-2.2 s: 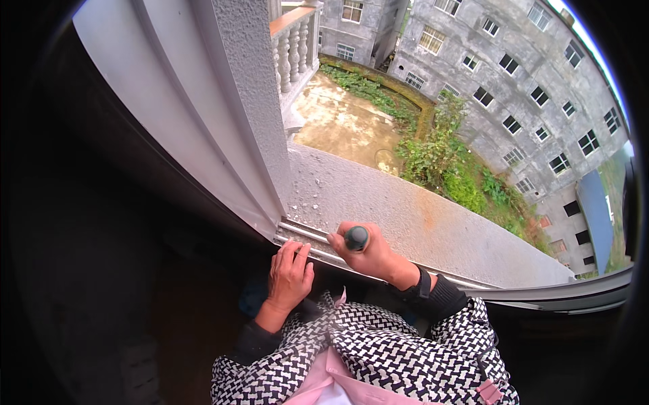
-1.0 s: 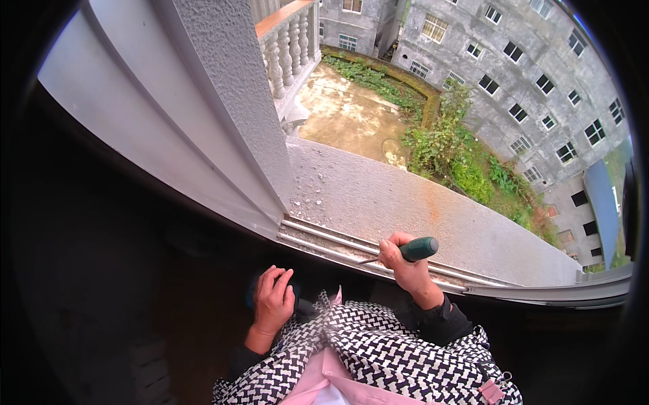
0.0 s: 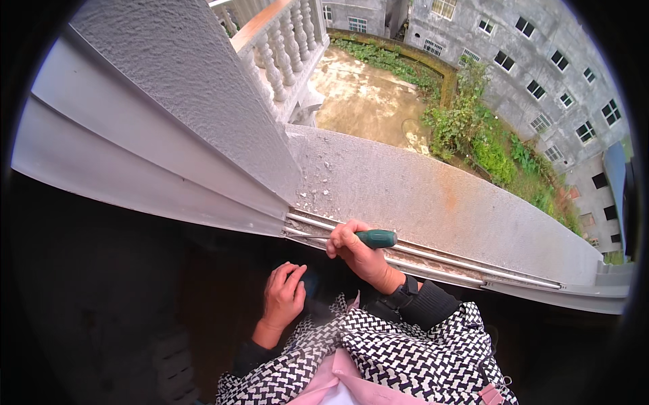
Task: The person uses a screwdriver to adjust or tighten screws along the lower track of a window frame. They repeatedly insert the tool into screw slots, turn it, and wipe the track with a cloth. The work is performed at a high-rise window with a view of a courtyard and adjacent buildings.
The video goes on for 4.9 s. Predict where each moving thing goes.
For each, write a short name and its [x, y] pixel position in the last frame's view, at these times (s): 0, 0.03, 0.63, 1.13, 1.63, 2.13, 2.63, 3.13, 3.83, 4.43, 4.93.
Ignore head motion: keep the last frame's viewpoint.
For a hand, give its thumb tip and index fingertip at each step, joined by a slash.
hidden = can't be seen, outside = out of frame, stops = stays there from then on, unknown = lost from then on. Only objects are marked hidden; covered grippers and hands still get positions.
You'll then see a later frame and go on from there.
green-handled screwdriver: [355, 238] [368, 241] [342, 251] [368, 244] [368, 250] [374, 246] [384, 240] [382, 226] [402, 216] [304, 286] [312, 301]
left hand: [299, 284]/[303, 267] [299, 284]/[304, 267] [298, 286]/[303, 270] [299, 272]/[295, 246] [304, 259]/[283, 228] [306, 257]/[285, 227] [304, 258]/[283, 227] [308, 258]/[287, 226] [307, 256]/[288, 225] [298, 295]/[296, 292] [299, 312]/[297, 309]
right hand: [350, 231]/[349, 242] [363, 228]/[361, 240] [324, 245]/[329, 255] [351, 234]/[352, 245] [354, 241]/[354, 250] [357, 239]/[358, 248] [373, 234]/[368, 244] [373, 218]/[368, 230] [396, 208]/[390, 220] [324, 234]/[306, 227] [313, 228]/[303, 227]

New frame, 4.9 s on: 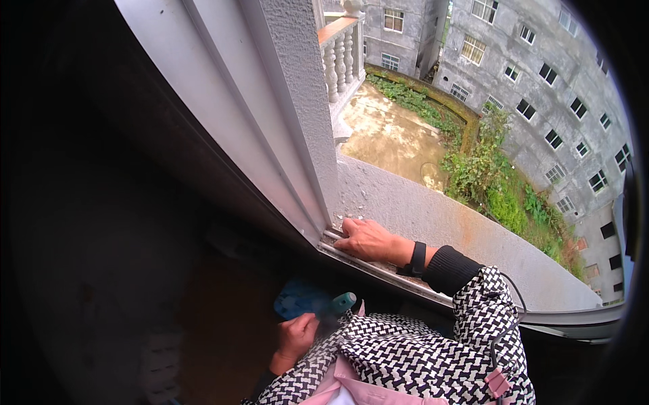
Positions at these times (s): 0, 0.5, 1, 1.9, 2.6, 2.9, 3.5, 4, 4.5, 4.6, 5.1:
green-handled screwdriver: [330, 311] [329, 322] [329, 326] [326, 325] [326, 321] [324, 327] [327, 322] [323, 325] [329, 323] [329, 323] [324, 325]
left hand: [316, 319]/[314, 316] [320, 326]/[319, 325] [319, 329]/[318, 329] [318, 327]/[317, 327] stops
right hand: [343, 245]/[334, 243] [341, 245]/[333, 243] [344, 250]/[335, 247] [368, 261]/[339, 252] [351, 247]/[351, 245] [403, 192]/[394, 182] [360, 258]/[361, 256] [410, 184]/[404, 169] [368, 256]/[362, 253] [361, 253]/[363, 251] [392, 185]/[380, 176]

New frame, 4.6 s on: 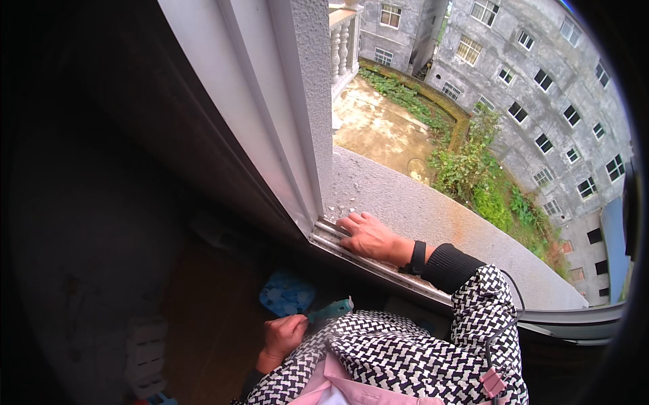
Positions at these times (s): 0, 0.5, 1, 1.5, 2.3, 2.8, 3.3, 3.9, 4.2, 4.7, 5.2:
right hand: [348, 247]/[349, 245] [381, 180]/[370, 170] [347, 249]/[334, 246] [334, 253]/[316, 248] [339, 253]/[338, 249] [381, 214]/[372, 204] [342, 251]/[347, 248] [367, 202]/[361, 202] [335, 245]/[320, 239] [340, 250]/[332, 247] [360, 208]/[355, 207]

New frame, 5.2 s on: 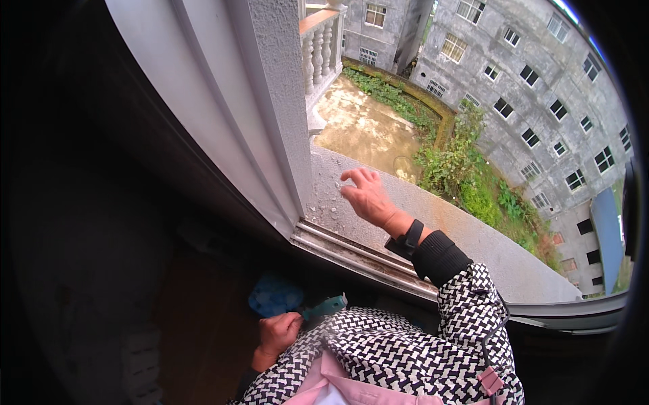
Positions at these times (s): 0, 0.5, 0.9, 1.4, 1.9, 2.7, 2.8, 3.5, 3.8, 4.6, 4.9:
green-handled screwdriver: [309, 314] [307, 314] [309, 309] [339, 277] [376, 224] [360, 214] [344, 214] [374, 218] [429, 237] [392, 232] [429, 257]
left hand: [299, 318]/[298, 318] [297, 318]/[296, 319] [300, 313]/[298, 313] [337, 282]/[338, 272] [324, 224]/[327, 218] [322, 233]/[328, 218] [321, 232]/[328, 217] stops
right hand: [347, 205]/[342, 204] [341, 252]/[331, 243] [355, 211]/[349, 206] [331, 296]/[317, 271] [352, 223]/[365, 235] [338, 219]/[351, 229] [329, 217]/[342, 227] [352, 215]/[362, 230] [412, 242]/[421, 250] [370, 226]/[376, 241] [415, 256]/[422, 264]

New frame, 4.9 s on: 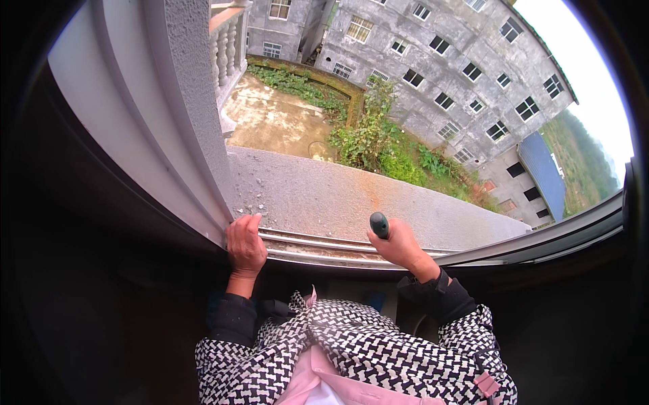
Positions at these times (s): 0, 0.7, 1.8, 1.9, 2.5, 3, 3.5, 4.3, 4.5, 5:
green-handled screwdriver: [381, 230] [434, 279] [359, 220] [365, 230] [342, 244] [284, 221] [285, 225] [293, 213] [333, 239] [340, 238]
left hand: [254, 231]/[257, 213] [240, 240]/[246, 218] [244, 237]/[251, 216] [247, 244]/[253, 226] [245, 331]/[244, 315] [239, 340]/[236, 324] [236, 344]/[232, 329] stops
right hand: [366, 233]/[376, 239] [418, 259]/[421, 271] [327, 209]/[336, 232] [335, 224]/[347, 239] [310, 240]/[327, 251] [257, 218]/[272, 231] [252, 221]/[269, 233] [261, 208]/[274, 227] [304, 239]/[319, 251] [302, 231]/[317, 248]

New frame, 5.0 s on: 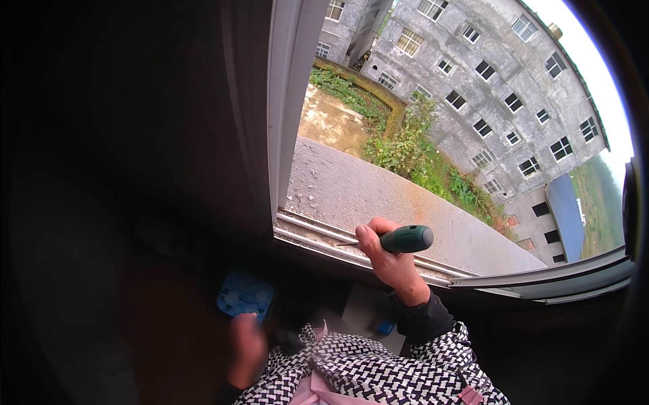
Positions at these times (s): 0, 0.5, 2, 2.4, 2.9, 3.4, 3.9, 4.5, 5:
green-handled screwdriver: [390, 241] [379, 301] [391, 270] [360, 302] [277, 306] [282, 276] [269, 283] [288, 284] [315, 287]
left hand: [250, 331]/[253, 315] [246, 327]/[253, 310] [254, 319]/[261, 300] [285, 309]/[287, 289] [267, 313]/[266, 307] [275, 298]/[268, 291] [261, 306]/[256, 303] [275, 310]/[267, 304] [294, 308]/[290, 301]
right hand: [356, 227]/[365, 247] [366, 278]/[381, 289] [364, 258]/[363, 271] [327, 308]/[333, 309] [304, 243]/[284, 231] [291, 210]/[273, 200] [282, 202]/[265, 196] [296, 200]/[285, 197] [309, 209]/[307, 212]

